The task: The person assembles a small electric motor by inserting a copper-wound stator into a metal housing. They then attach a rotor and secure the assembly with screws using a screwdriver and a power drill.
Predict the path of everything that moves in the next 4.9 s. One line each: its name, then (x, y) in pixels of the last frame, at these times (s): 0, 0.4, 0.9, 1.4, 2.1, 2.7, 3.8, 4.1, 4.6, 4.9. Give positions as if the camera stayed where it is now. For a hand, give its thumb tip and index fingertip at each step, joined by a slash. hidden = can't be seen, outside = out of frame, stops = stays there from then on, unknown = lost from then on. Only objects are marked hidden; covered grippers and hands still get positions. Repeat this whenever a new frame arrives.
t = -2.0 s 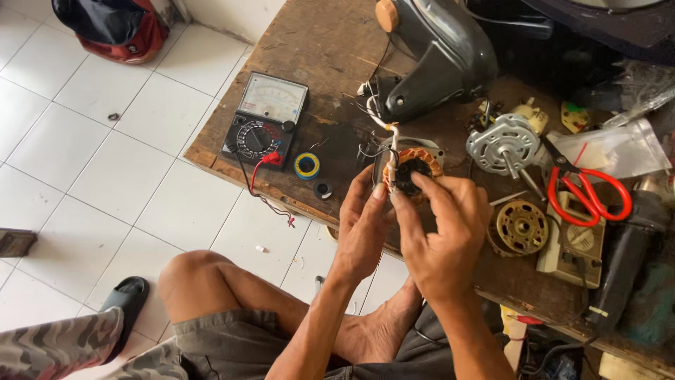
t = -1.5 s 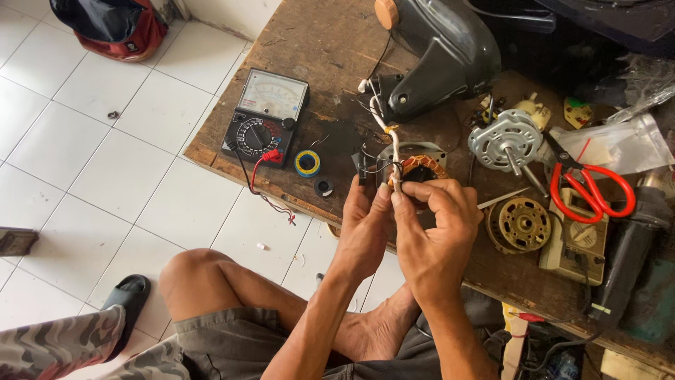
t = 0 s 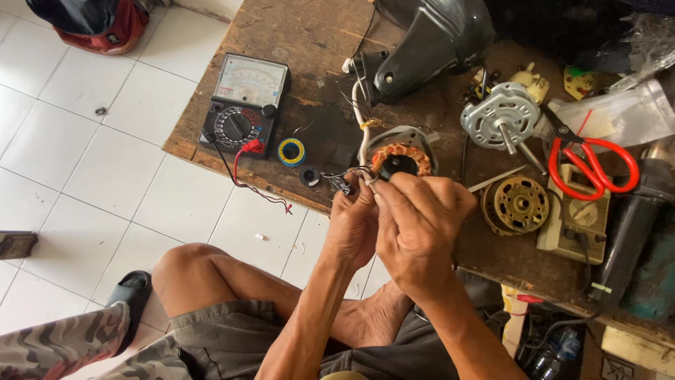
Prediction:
copper-wound stator with wires: (399, 169) (393, 173) (406, 187) (402, 188) (402, 183) (396, 177) (397, 170) (396, 170) (398, 167) (395, 165)
rotor with long steel shaft: (506, 135) (506, 135) (506, 135) (506, 135) (506, 135) (523, 119) (521, 112) (521, 111) (522, 128) (515, 138)
silver vented motor end cover: (501, 116) (501, 116) (501, 116) (501, 116) (501, 116) (512, 115) (571, 93) (600, 89) (616, 111) (612, 126)
left hand: (369, 181)/(373, 172) (365, 190)/(367, 172) (374, 197)/(373, 173) (370, 193)/(376, 170) (370, 186)/(376, 164) (362, 173)/(373, 153) (362, 171)/(370, 159) (361, 170)/(369, 159) (362, 168)/(373, 155) (359, 167)/(375, 151)
right hand: (378, 187)/(373, 190) (408, 208)/(413, 196) (398, 203)/(411, 190) (402, 204)/(413, 186) (501, 161)/(564, 112) (487, 144)/(537, 81) (558, 103)/outside (592, 92)/(642, 62) (617, 109)/(638, 81) (602, 138)/(647, 97)

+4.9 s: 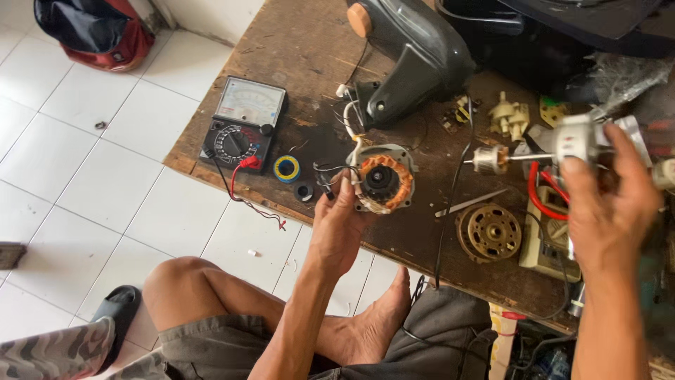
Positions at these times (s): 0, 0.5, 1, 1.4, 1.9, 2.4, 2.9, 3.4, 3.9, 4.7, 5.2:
copper-wound stator with wires: (383, 182) (394, 174) (396, 171) (393, 171) (392, 169) (390, 175) (396, 180) (386, 184) (383, 184) (394, 192) (388, 196)
rotor with long steel shaft: (491, 159) (436, 181) (391, 175) (381, 179) (378, 182) (379, 188) (399, 184) (387, 187) (382, 193) (382, 218) (374, 206)
silver vented motor end cover: (576, 150) (561, 178) (468, 167) (444, 175) (437, 182) (431, 183) (518, 196) (500, 154) stops
left hand: (350, 183)/(365, 169) (364, 178)/(369, 163) (366, 178)/(366, 166) (367, 177)/(370, 164) (368, 177)/(373, 165) (374, 183)/(382, 168) (390, 183)/(382, 165) (372, 183)/(374, 166) (370, 168)/(372, 163) (382, 169)/(366, 170) (359, 168)/(365, 173)
right hand: (569, 161)/(606, 125) (546, 227)/(613, 136) (458, 207)/(501, 129) (429, 226)/(467, 139) (415, 226)/(448, 153) (418, 233)/(447, 151) (476, 254)/(560, 148) (485, 174)/(514, 130) (380, 203)/(378, 186) (382, 217)/(381, 211) (384, 221)/(386, 218)

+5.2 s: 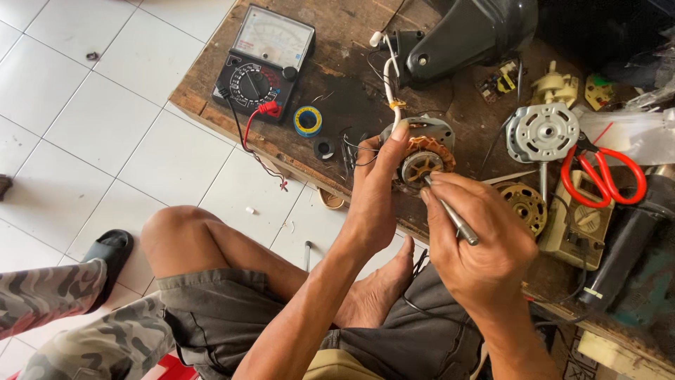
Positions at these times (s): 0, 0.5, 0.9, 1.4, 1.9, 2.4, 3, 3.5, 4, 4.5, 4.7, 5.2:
copper-wound stator with wires: (425, 164) (434, 160) (437, 156) (447, 149) (444, 147) (442, 147) (441, 139) (423, 141) (411, 140) (428, 142) (429, 141) (435, 139)
rotor with long steel shaft: (424, 171) (430, 166) (435, 162) (447, 152) (455, 149) (441, 149) (441, 142) (478, 172) (463, 167) (493, 158) (499, 157) (511, 147)
silver vented motor end cover: (544, 133) (544, 133) (544, 133) (544, 133) (544, 133) (543, 132) (570, 137) (480, 164) (449, 156) (465, 150) (469, 149) (475, 141)
left hand: (400, 129)/(399, 136) (409, 130)/(406, 135) (410, 132)/(406, 132) (420, 146)/(421, 121) (427, 150)/(421, 118) (421, 142)/(417, 111) (424, 135)/(428, 123) (430, 138)/(436, 115) (409, 138)/(421, 114) (413, 124)/(431, 104) (411, 124)/(424, 127) (417, 125)/(431, 123)
right hand: (428, 189)/(433, 185) (435, 195)/(446, 176) (441, 180)/(456, 184) (459, 162)/(485, 175) (471, 167)/(499, 189) (514, 147)/(586, 116) (561, 206)/(658, 86) (482, 218)/(508, 112) (459, 197)/(460, 114) (467, 191)/(492, 106) (470, 190)/(497, 101) (482, 184)/(496, 93)

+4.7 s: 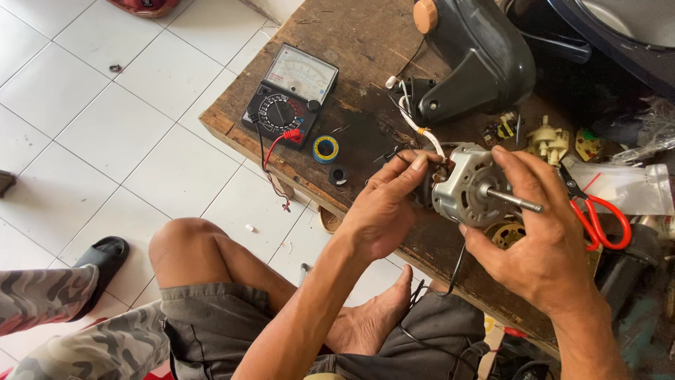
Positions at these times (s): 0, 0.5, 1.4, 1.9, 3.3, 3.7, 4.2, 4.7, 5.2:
copper-wound stator with wires: (439, 177) (443, 176) (441, 177) (441, 174) (447, 167) (453, 160) (458, 163) (466, 161) (473, 161)
rotor with long steel shaft: (500, 196) (510, 188) (505, 197) (511, 188) (518, 177) (536, 165) (538, 171) (547, 172) (555, 174)
silver vented motor end cover: (472, 187) (478, 181) (474, 187) (476, 180) (481, 172) (493, 164) (494, 169) (503, 170) (509, 172)
left hand: (424, 161)/(435, 164) (429, 162)/(441, 161) (433, 155)/(460, 143) (441, 161)/(443, 151) (449, 155)/(443, 149) (459, 185)/(459, 121) (456, 197)/(476, 123) (461, 193)/(475, 132) (469, 188)/(489, 126)
right hand: (473, 223)/(500, 149) (483, 219)/(499, 142) (476, 218)/(497, 151) (479, 214)/(495, 142) (484, 214)/(491, 135) (479, 205)/(514, 124) (482, 209)/(513, 127) (490, 206)/(526, 130) (493, 206)/(540, 137)

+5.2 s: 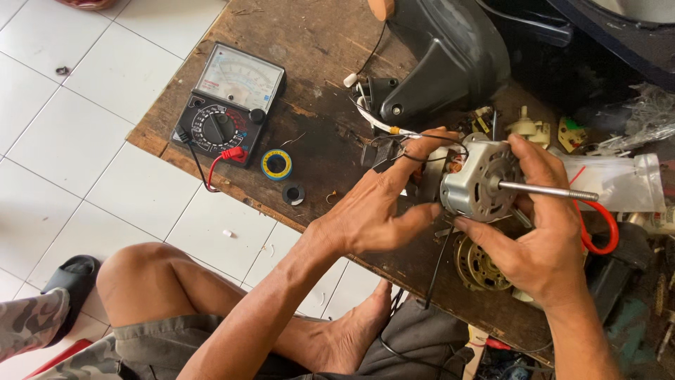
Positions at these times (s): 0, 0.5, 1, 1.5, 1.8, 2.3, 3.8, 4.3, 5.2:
copper-wound stator with wires: (437, 174) (441, 179) (427, 205) (421, 208) (418, 208) (419, 210) (408, 198) (410, 202) (406, 195)
rotor with long steel shaft: (529, 189) (531, 201) (504, 253) (456, 280) (451, 285) (438, 291) (433, 271) (446, 265) (437, 264)
silver vented motor end cover: (480, 182) (483, 189) (466, 225) (439, 242) (433, 243) (427, 248) (422, 232) (426, 227) (419, 225)
grey metal motor housing: (415, 195) (415, 195) (415, 195) (415, 195) (415, 195) (415, 195) (415, 195) (415, 195) (401, 189)
left hand: (431, 210)/(451, 135) (431, 199)/(420, 154) (402, 232)/(393, 202) (400, 209)/(411, 203) (401, 206)/(406, 207) (398, 205)/(398, 214) (395, 196)/(414, 197) (393, 187)/(395, 189) (391, 189)/(395, 188)
right hand: (463, 222)/(513, 142) (456, 228)/(522, 145) (422, 257)/(508, 187) (523, 251)/(504, 211) (475, 200)/(470, 194) (481, 244)/(475, 218) (480, 274)/(531, 215) (400, 253)/(470, 218) (398, 253)/(458, 211)

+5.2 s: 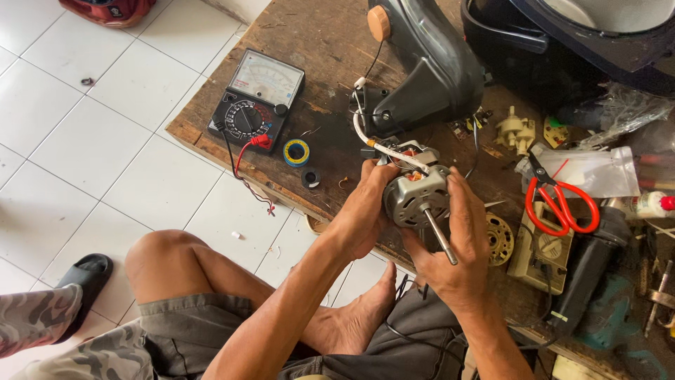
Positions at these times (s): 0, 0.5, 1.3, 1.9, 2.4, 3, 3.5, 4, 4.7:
copper-wound stator with wires: (409, 171) (402, 171) (395, 162) (398, 163) (386, 155) (398, 159) (410, 161) (411, 162) (418, 159)
rotor with long steel shaft: (437, 229) (439, 226) (435, 227) (430, 232) (424, 227) (432, 225) (471, 197) stops
silver vented motor end cover: (421, 196) (421, 193) (408, 184) (411, 184) (395, 175) (406, 184) (433, 174) stops
grey metal motor housing: (406, 155) (400, 155) (392, 150) (394, 150) (379, 137) (386, 143) (391, 155) hidden hidden
left hand: (397, 168)/(400, 168) (401, 185)/(394, 167) (431, 190)/(422, 168) (421, 201)/(392, 164) (427, 197)/(390, 154) (386, 152)/(383, 147) (401, 168)/(389, 149) (434, 200)/(428, 149) (427, 175)/(436, 157)
right hand: (403, 222)/(453, 178) (401, 220)/(448, 171) (404, 209)/(437, 166) (451, 210)/(459, 156) (422, 135)/(397, 130) (429, 131)/(408, 127) (467, 110)/(418, 126) (466, 114)/(421, 134) (465, 116)/(427, 139)

